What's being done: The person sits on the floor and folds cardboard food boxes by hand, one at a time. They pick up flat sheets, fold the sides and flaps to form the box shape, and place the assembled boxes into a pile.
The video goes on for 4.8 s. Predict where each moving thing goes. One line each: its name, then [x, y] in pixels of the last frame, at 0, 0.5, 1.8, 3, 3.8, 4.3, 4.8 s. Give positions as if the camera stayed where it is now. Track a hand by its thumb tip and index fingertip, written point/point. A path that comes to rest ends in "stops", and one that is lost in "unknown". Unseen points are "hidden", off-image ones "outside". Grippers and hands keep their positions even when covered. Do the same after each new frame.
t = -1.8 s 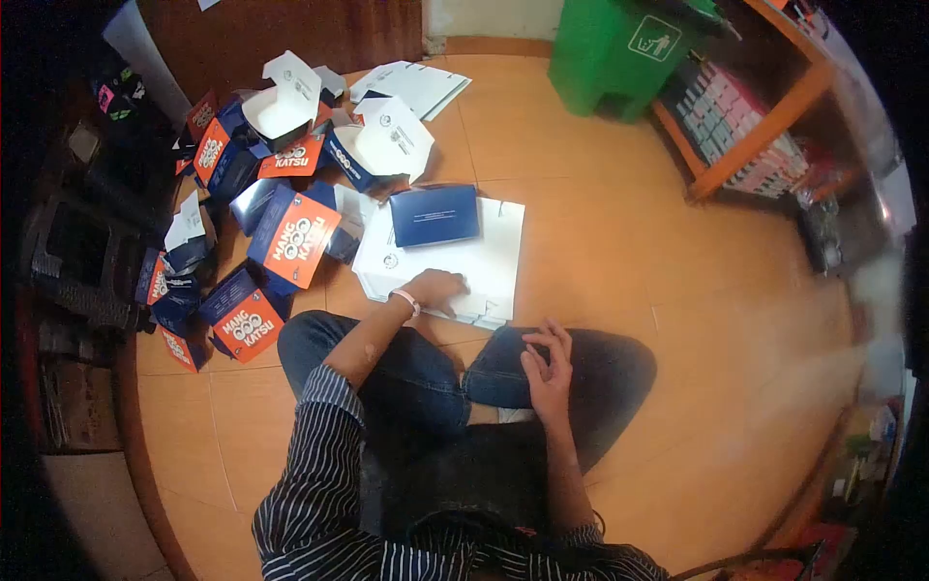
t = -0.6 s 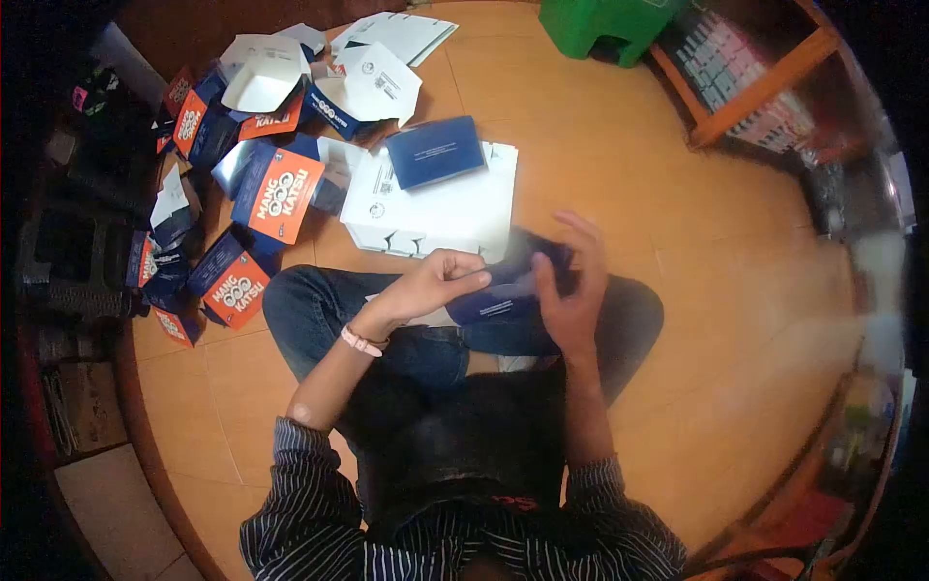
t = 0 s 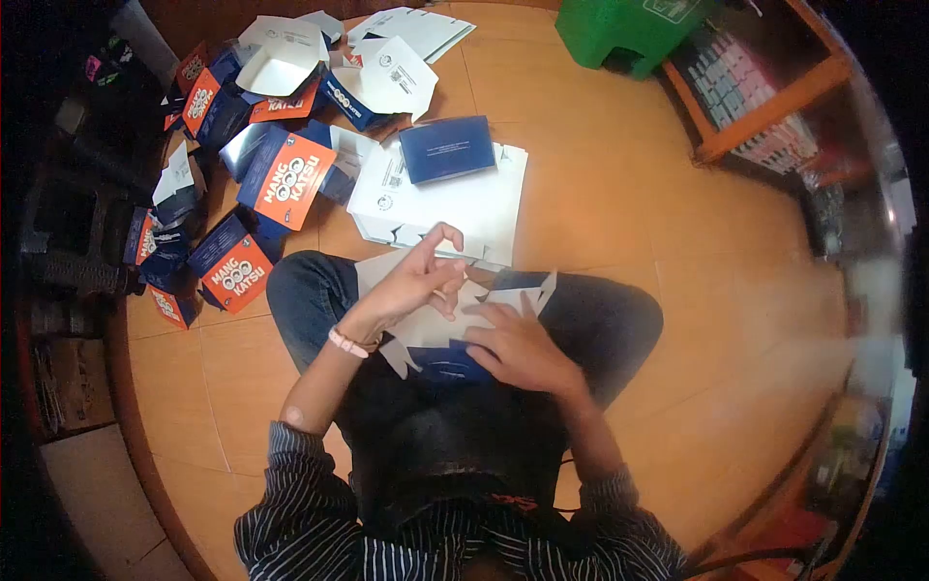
navy and orange cardboard food box: [457, 320] [466, 310] [575, 191] [472, 300] [493, 234] [463, 225] [474, 226]
left hand: [464, 271]/[462, 256] [482, 311]/[481, 302] [507, 264]/[473, 168] [469, 309]/[467, 274] [473, 303]/[490, 274] [461, 320]/[470, 245] [455, 257]/[448, 231]
right hand: [475, 343]/[471, 334] [506, 307]/[512, 298] [659, 265]/[640, 241] [490, 314]/[487, 296] [534, 282]/[537, 291] [484, 245]/[490, 247] [492, 242]/[495, 239]

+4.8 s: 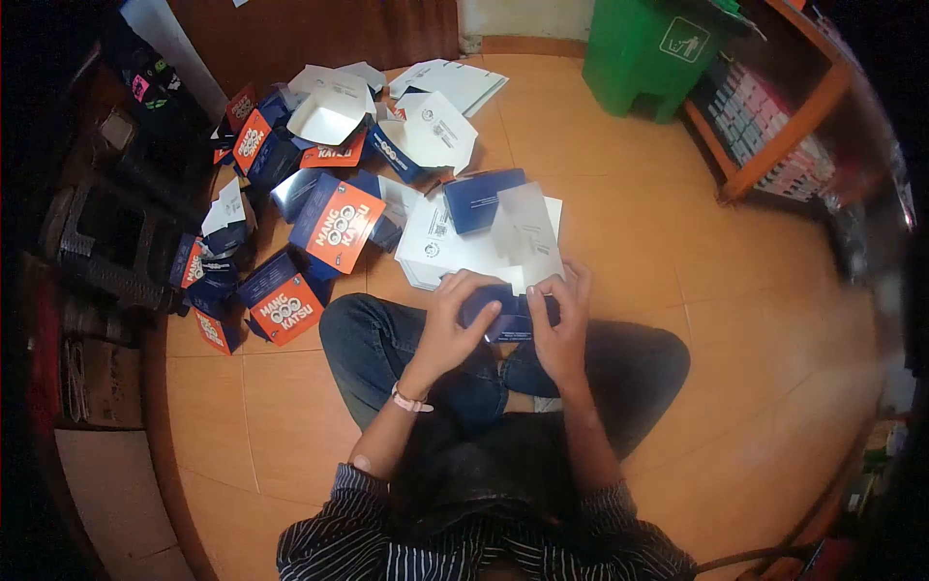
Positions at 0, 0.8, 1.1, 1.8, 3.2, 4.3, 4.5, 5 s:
navy and orange cardboard food box: [515, 276] [268, 161] stops
navy and orange cardboard food box: hidden [486, 254] [486, 254] [486, 249] [536, 260] [513, 331] [521, 331] [541, 340]
left hand: [499, 304]/[492, 281] [496, 303]/[509, 280] [488, 277]/[489, 272] [499, 251]/[500, 249] [536, 277]/[510, 239] [506, 356]/[517, 342] [493, 328]/[497, 302] [518, 325]/[512, 295]
right hand: [532, 290]/[534, 288] [562, 332]/[577, 306] [567, 344]/[579, 325] [567, 343]/[578, 324] [646, 284]/[643, 299] [559, 319]/[549, 315] [585, 321]/[582, 315] [558, 330]/[561, 329]

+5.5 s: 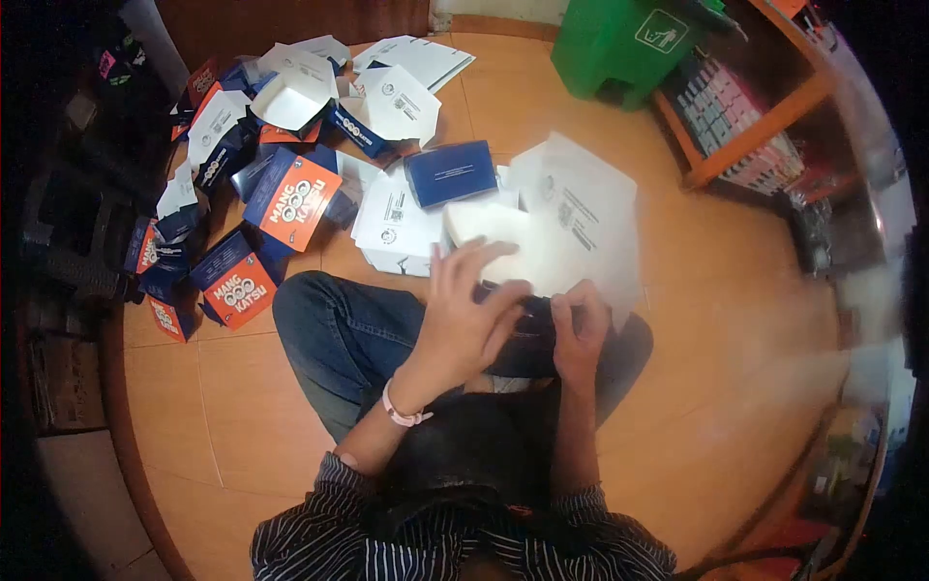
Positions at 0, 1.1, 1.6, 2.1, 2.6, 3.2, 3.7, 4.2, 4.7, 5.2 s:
navy and orange cardboard food box: [544, 247] [280, 104] stops
navy and orange cardboard food box: hidden [465, 213] [488, 238] [464, 239] [450, 243] [481, 230] [475, 289] [481, 266] [578, 213] [545, 222]
left hand: [514, 317]/[519, 289] [472, 213]/[466, 211] [483, 273]/[493, 254] [479, 263]/[484, 236] [471, 284]/[473, 274] [475, 207]/[472, 216] [485, 279]/[473, 295] [467, 263]/[444, 230] [556, 286]/[563, 266] [464, 232]/[431, 174]
right hand: [546, 300]/[558, 313] [531, 297]/[547, 269] [502, 256]/[576, 229] [493, 261]/[540, 237] [527, 285]/[552, 275] [522, 266]/[578, 255] [517, 287]/[510, 261] [561, 269]/[563, 284] [597, 283]/[595, 302] [624, 280]/[606, 252]

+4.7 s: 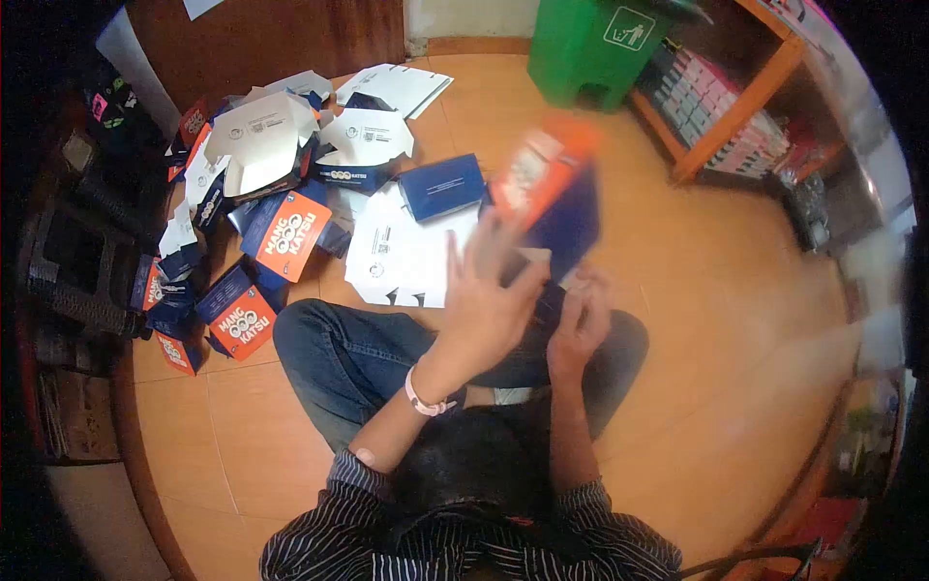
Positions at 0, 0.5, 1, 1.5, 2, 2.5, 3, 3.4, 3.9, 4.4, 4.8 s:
navy and orange cardboard food box: [544, 218] [516, 231] [458, 294] [471, 291] [469, 306] [500, 257] [473, 237] [216, 82] [263, 154] stops
navy and orange cardboard food box: hidden hidden hidden hidden hidden hidden hidden [427, 222] [432, 245] [493, 268] [477, 311]
left hand: [528, 291]/[532, 270] [437, 249]/[403, 197] [424, 323]/[442, 313] [432, 299]/[428, 294] [447, 309]/[441, 280] [442, 280]/[431, 275] [453, 313]/[452, 266] [284, 129]/[253, 88] [448, 290]/[452, 279] [488, 259]/[476, 273] [487, 291]/[486, 299]
right hand: [569, 284]/[571, 302] [606, 279]/[584, 254] [487, 296]/[478, 293] [526, 284]/[513, 274] [481, 302]/[481, 295] [512, 276]/[520, 296] [484, 284]/[488, 278] [609, 407]/[609, 335] [702, 334]/[661, 243] [550, 260]/[565, 239] [508, 294]/[503, 274]

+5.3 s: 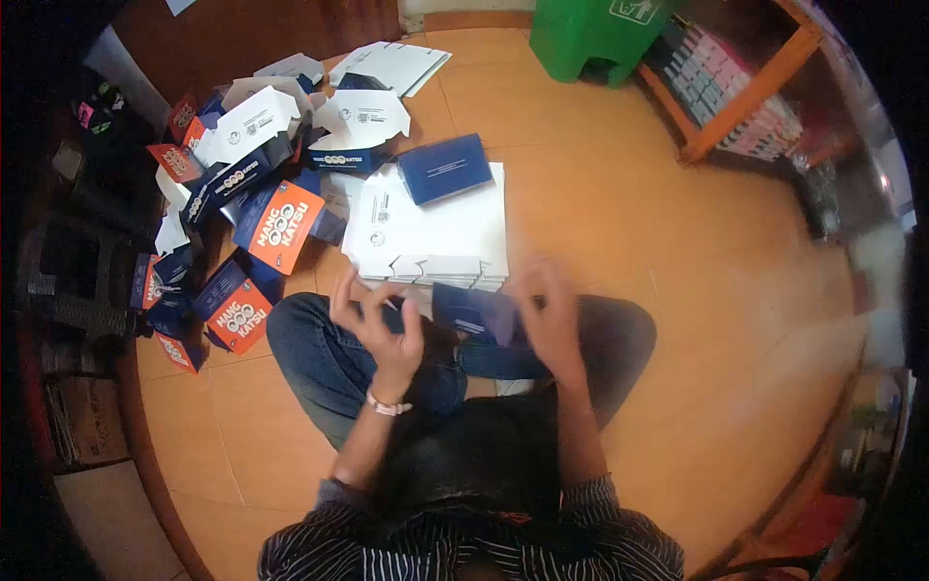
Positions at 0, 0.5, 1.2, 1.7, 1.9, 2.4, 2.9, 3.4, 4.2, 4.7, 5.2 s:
navy and orange cardboard food box: [457, 309] [439, 297] [498, 214] [450, 311] [457, 304] [470, 305] [479, 250] [247, 74] [209, 120] stops
blue and orange cardboard food box: hidden hidden hidden hidden hidden hidden hidden [427, 237] [441, 224] [447, 304] [445, 309]
left hand: [408, 300]/[392, 288] [413, 289]/[393, 275] [409, 276]/[382, 235] [430, 329]/[442, 315] [445, 310]/[439, 289] [420, 292]/[412, 271] [476, 315]/[473, 284] [369, 148]/[325, 106] [450, 229]/[447, 230] [466, 279]/[471, 294] [466, 289]/[472, 303]
right hand: [517, 281]/[519, 285] [521, 296]/[520, 294] [600, 281]/[579, 265] [506, 307]/[498, 304] [514, 327]/[511, 322] [498, 294]/[502, 299] [507, 293]/[517, 307] [504, 288]/[503, 264] [516, 300]/[523, 281] [492, 281]/[481, 262] [483, 282]/[480, 260]

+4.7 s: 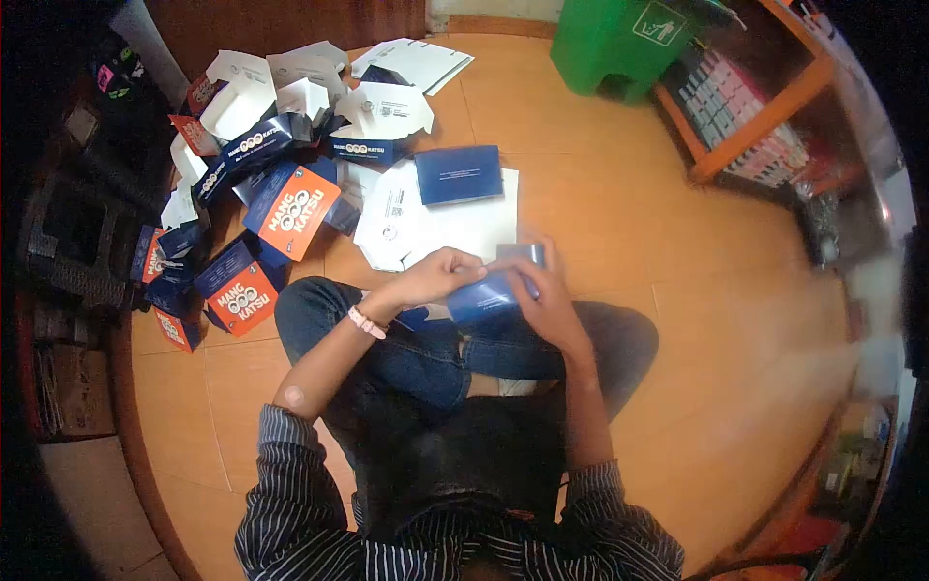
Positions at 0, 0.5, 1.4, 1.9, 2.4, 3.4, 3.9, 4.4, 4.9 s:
blue and orange cardboard food box: [472, 295] [469, 300] [502, 262] [565, 211] [496, 221] [480, 305] [515, 287] [514, 241] [273, 36]
left hand: [485, 275]/[487, 290] [484, 284]/[489, 299] [471, 262]/[433, 237] [538, 286]/[559, 246] [440, 256]/[439, 249] [472, 304]/[468, 269] [450, 281]/[448, 283] [493, 310]/[516, 269] [463, 273]/[473, 243]
right hand: [511, 279]/[502, 259] [502, 279]/[501, 257] [586, 271]/[578, 283] [612, 266]/[591, 257] [604, 274]/[610, 254] [501, 297]/[501, 279] [544, 285]/[552, 295] [523, 274]/[532, 256] [540, 288]/[568, 248]

